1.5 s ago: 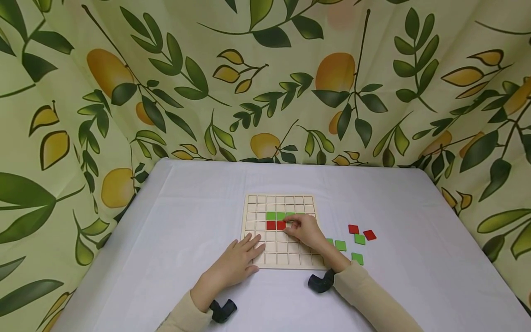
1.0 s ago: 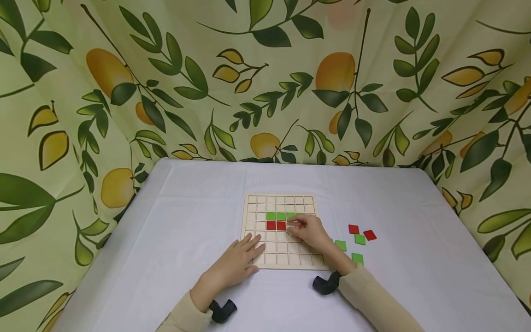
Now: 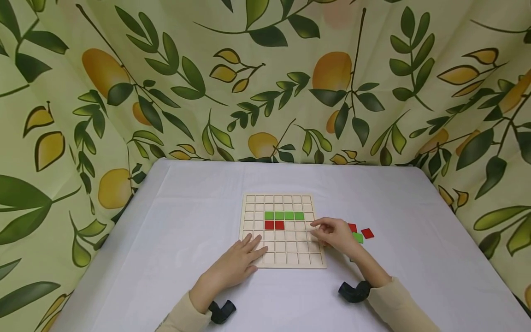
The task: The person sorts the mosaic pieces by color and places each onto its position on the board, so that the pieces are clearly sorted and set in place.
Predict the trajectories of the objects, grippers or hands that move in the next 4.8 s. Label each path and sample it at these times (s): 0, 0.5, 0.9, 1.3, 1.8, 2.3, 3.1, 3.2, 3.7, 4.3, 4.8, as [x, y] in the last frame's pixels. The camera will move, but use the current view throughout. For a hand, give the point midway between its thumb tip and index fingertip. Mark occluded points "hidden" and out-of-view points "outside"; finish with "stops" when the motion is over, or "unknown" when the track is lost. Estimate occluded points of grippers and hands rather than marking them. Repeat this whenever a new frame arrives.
right hand: [315, 232] [328, 230] [342, 228] [351, 225] [359, 225] [362, 228] [359, 228] [358, 227] stops

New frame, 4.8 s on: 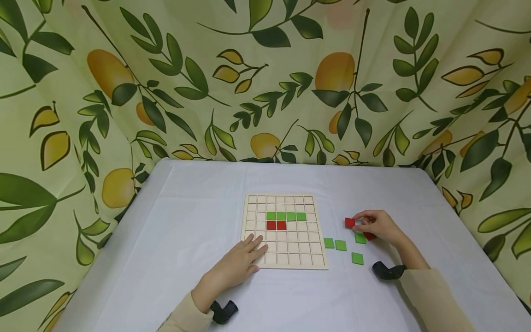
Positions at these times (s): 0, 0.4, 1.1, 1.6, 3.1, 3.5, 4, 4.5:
red square tile: [350, 222] [347, 222] [338, 223] [333, 224] [310, 225] [304, 226] [299, 226] [295, 225]
right hand: [359, 225] [355, 225] [347, 226] [340, 228] [317, 229] [310, 230] [304, 230] [302, 229]

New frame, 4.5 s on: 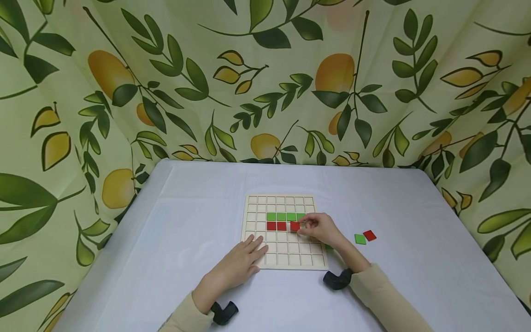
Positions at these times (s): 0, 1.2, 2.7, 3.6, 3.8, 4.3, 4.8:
right hand: [302, 230] [299, 229] [299, 229] [316, 232] [323, 232] [342, 232] [356, 229]

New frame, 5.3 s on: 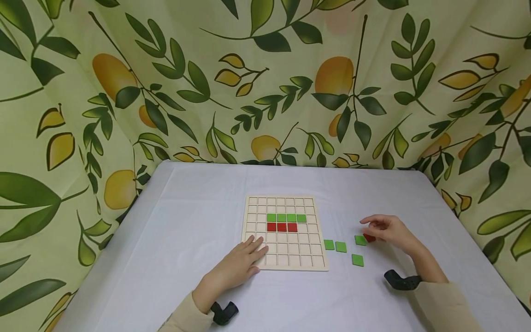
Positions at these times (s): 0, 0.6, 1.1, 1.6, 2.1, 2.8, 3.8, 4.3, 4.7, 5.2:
red square tile: [369, 238] [369, 238] [369, 238] [370, 237] [369, 236] [368, 234] [366, 230] [359, 229] [353, 227] [343, 229]
right hand: [367, 229] [374, 232] [375, 234] [375, 239] [376, 238] [376, 238] [374, 234] [367, 233] [361, 232] [350, 233]

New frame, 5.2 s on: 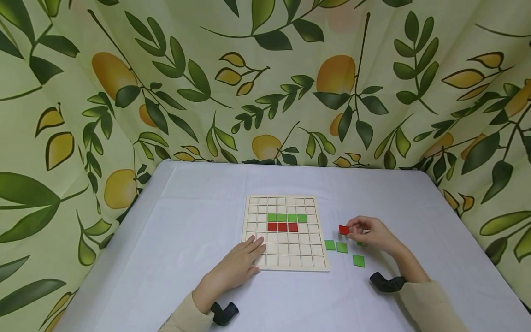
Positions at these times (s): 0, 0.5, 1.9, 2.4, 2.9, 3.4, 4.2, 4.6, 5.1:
red square tile: [344, 230] [336, 230] [315, 231] [311, 228] [308, 228] [306, 227] stops
right hand: [352, 234] [343, 234] [322, 236] [318, 233] [314, 232] [313, 231] stops

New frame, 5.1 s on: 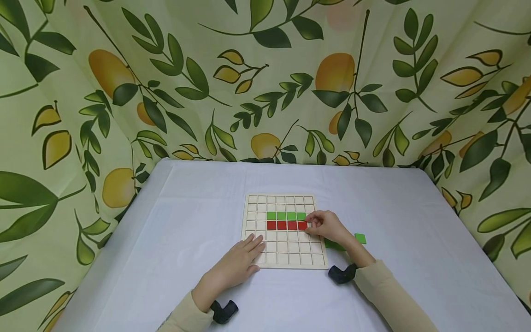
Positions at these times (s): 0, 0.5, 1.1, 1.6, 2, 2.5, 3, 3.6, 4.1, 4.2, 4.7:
right hand: [309, 229] [310, 229] [322, 231] [339, 237] [348, 238] [362, 239] [368, 242] stops

